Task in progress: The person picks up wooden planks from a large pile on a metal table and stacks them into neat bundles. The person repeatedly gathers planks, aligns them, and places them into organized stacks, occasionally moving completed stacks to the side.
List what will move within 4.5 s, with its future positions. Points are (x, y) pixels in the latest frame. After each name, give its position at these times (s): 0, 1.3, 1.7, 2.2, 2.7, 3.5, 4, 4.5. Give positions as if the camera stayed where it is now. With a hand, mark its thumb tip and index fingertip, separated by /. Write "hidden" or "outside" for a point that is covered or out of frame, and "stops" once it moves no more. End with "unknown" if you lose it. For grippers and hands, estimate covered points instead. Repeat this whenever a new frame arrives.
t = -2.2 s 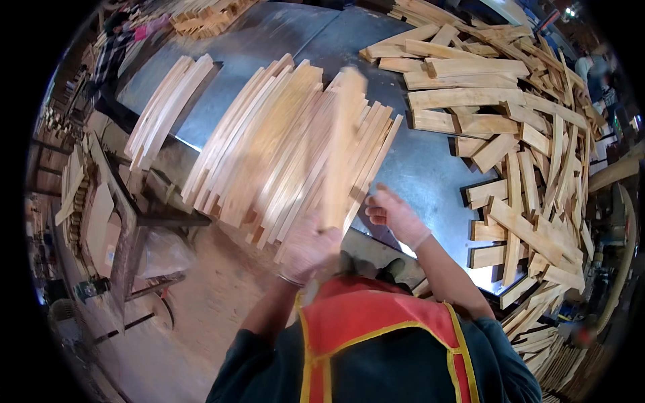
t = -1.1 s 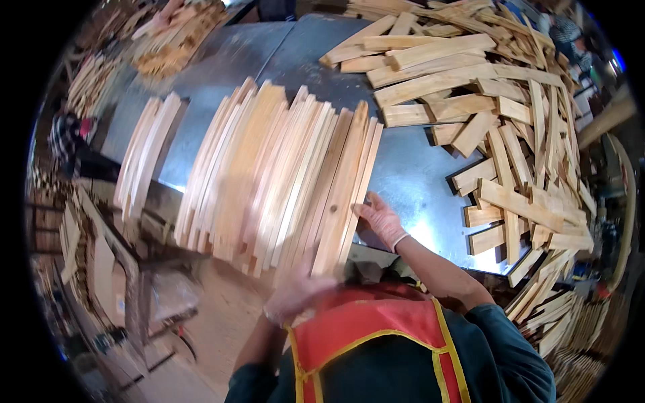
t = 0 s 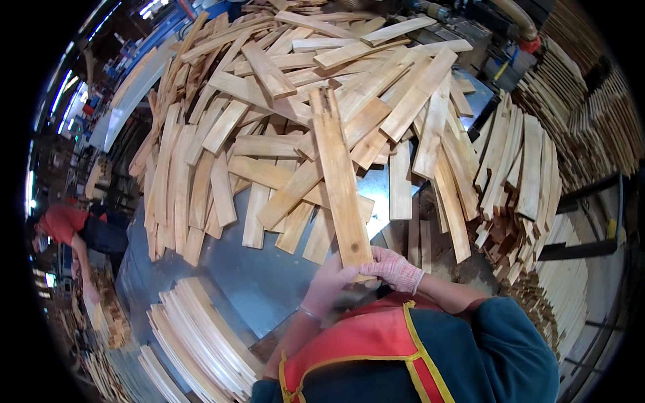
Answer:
knotty plank with dark split end: (339, 176) (291, 116) (462, 143) (512, 142) (489, 169) (422, 178) (431, 179) (318, 192)
long pale plank: (433, 126) (433, 126) (433, 126) (433, 126) (444, 122) (290, 152) (345, 151) (317, 210)
left hand: (356, 266)/(360, 252) (324, 228)/(329, 210) (435, 213)/(434, 191) (492, 211)/(484, 189) (402, 185)/(406, 168) (291, 200)/(264, 182) (270, 186)/(259, 156) (321, 228)/(329, 221)
right hand: (358, 268)/(350, 256) (369, 285)/(375, 259) (492, 225)/(502, 203) (488, 180)/(504, 167) (474, 205)/(489, 188) (415, 230)/(437, 199) (435, 225)/(438, 198) (355, 251)/(343, 224)

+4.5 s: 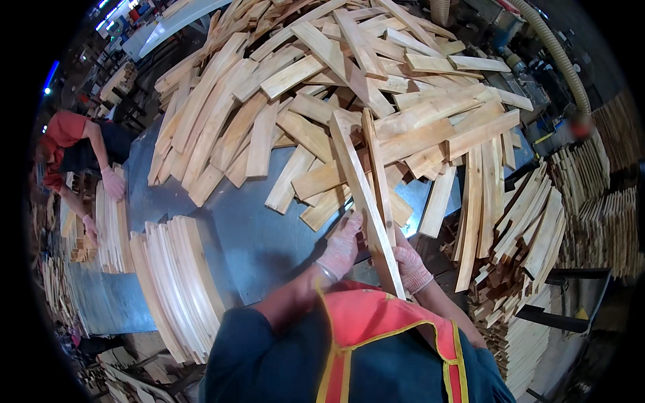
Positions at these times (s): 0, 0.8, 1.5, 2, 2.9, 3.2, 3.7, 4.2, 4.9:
knotty plank with dark split end: (379, 181) (339, 177) (322, 171) (296, 130) (263, 108) stops
long pale plank: (363, 196) (331, 188) (317, 187) (290, 146) (251, 175) stops
long yellowish plank: (428, 111) (428, 111) (428, 111) (428, 111) (431, 111) (418, 122) (319, 163) (201, 257) hidden
tan wooden plank: (484, 133) (484, 133) (484, 133) (484, 133) (482, 131) (487, 134) (350, 168) (209, 252) hidden
light brown plank: (373, 158) (373, 158) (373, 158) (373, 158) (373, 158) (373, 158) (373, 158) (373, 158) (391, 165)
left hand: (358, 215)/(361, 211) (347, 202)/(355, 200) (343, 218)/(355, 207) (314, 178)/(310, 169) (386, 148)/(369, 114) (387, 153)/(384, 160) (319, 267)/(318, 234) (247, 322)/(222, 309) (330, 218)/(326, 184)
right hand: (391, 250)/(381, 219) (342, 230)/(361, 191) (336, 239)/(352, 188) (352, 234)/(366, 193) (465, 139)/(482, 144) (474, 143)/(479, 136) (347, 244)/(352, 188) (242, 314)/(235, 296) (448, 155)/(449, 154)

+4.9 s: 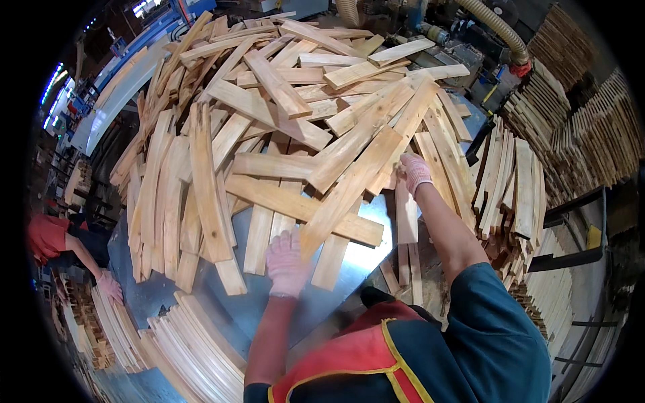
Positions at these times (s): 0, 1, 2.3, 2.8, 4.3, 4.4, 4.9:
light brown plank: (348, 191) (221, 336) (222, 339) hidden hidden hidden hidden
short wooden plank: (406, 201) (256, 304) (307, 109) hidden hidden hidden hidden
wide golden knotted plank: (438, 181) (438, 181) (438, 181) (438, 181) (428, 178) (419, 174) (208, 267)
left hand: (310, 262)/(294, 232) (279, 381)/(271, 374) (311, 321)/(294, 301) (316, 330)/(305, 307) (388, 279)/(386, 251) (388, 276)/(376, 247) (285, 302)/(274, 280)
right hand: (402, 155)/(403, 153) (288, 349)/(280, 328) (305, 207)/(300, 192) (378, 192)/(387, 171) (421, 205)/(430, 189) (413, 199)/(410, 187) (246, 256)/(233, 239)

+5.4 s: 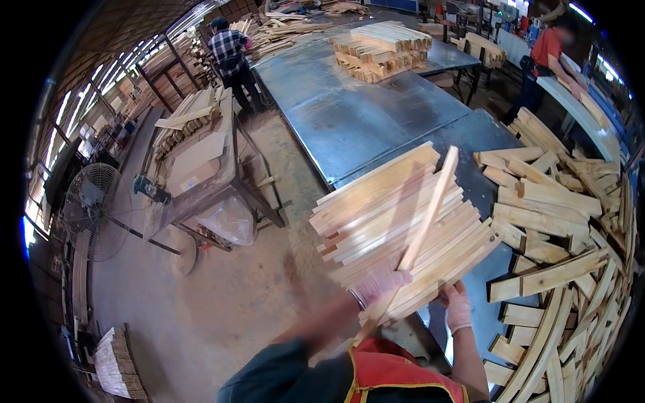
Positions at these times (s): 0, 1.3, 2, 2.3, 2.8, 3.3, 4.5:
bundle of aligned planks: (418, 247) (438, 279) (514, 230) (448, 284) (420, 268) (417, 272) (402, 240)
small bunch of knotty planks: hidden hidden hidden hidden (441, 291) (450, 282) (436, 275)
left hand: (414, 277)/(413, 247) (422, 268)/(410, 261) (481, 221)/(466, 172) (426, 265)/(438, 233) (387, 250)/(397, 243) (362, 311)/(363, 319) (393, 284)/(415, 302)
right hand: (452, 285)/(459, 275) (462, 284)/(469, 278) (538, 258)/(561, 237) (462, 296)/(492, 279) (438, 313)/(456, 295) (437, 297)/(454, 283) (454, 301)/(457, 288)

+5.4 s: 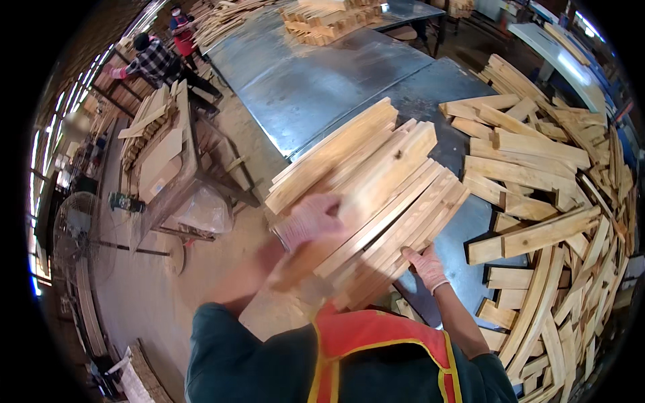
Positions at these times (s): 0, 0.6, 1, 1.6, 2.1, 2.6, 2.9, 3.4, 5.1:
knotty plank with dark split end: (549, 232) (549, 232) (549, 232) (549, 232) (547, 225) (544, 240) (568, 315) (555, 333) (551, 336)
long pale plank: (491, 249) (491, 249) (491, 249) (491, 249) (480, 245) (480, 273) (502, 332) (493, 355) (521, 326)
bundle of aligned planks: (393, 237) (368, 161) (310, 115) (326, 116) (326, 117) (326, 117) (326, 117) (326, 117) (319, 129)
row of pale planks: (333, 156) (316, 126) (281, 84) (307, 79) (299, 90) stops
small bunch of knotty planks: (363, 196) (346, 145) (296, 91) (318, 99) stops
smooth light plank: hidden hidden hidden (541, 146) (541, 146) (541, 146) (541, 146) (545, 145) (349, 136)
left hand: (344, 231)/(346, 208) (320, 191)/(314, 163) (269, 133)/(270, 122) (298, 152)/(295, 125) (385, 241)/(405, 212) (408, 243)/(429, 221) (409, 220)/(424, 202) (496, 155)/(502, 129) (354, 187)/(358, 157)
right hand: (403, 252)/(420, 245) (386, 230)/(395, 234) (326, 164)/(329, 172) (473, 202)/(492, 204) (525, 236)/(527, 242) (510, 254)/(509, 258) (525, 326)/(529, 330) (542, 349)/(549, 354) (499, 197)/(504, 191)

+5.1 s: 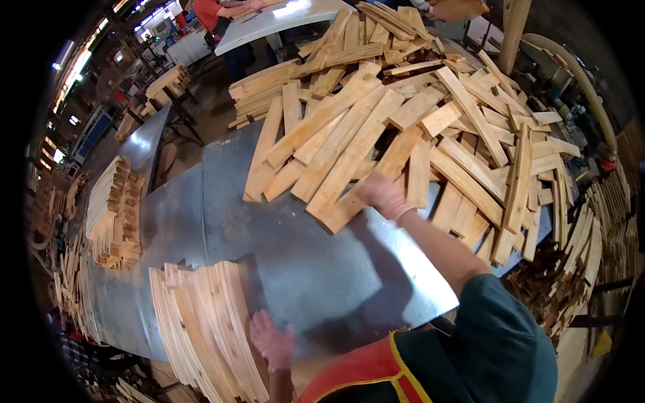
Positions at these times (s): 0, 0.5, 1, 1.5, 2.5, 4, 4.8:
broad pine plank: (338, 143) (338, 143) (357, 122) (335, 195) (253, 315) hidden hidden
long cream plank: (441, 118) (450, 128) (428, 156) (390, 213) (382, 187) stops
orange-brown plank: (396, 156) (396, 156) (396, 156) (396, 156) (415, 163) (285, 320) (273, 303)
left hand: (290, 322)/(264, 305) (297, 160)/(281, 140) (331, 156)/(312, 129) (325, 265)/(320, 258) (341, 262)/(313, 241) (297, 351)/(273, 341) (317, 360)/(309, 345)
right hand: (373, 194)/(370, 184) (458, 119)/(457, 124) (426, 172)/(420, 171) (371, 279)/(372, 269) (416, 158)/(434, 146) (298, 343)/(303, 310) (364, 226)/(373, 194)

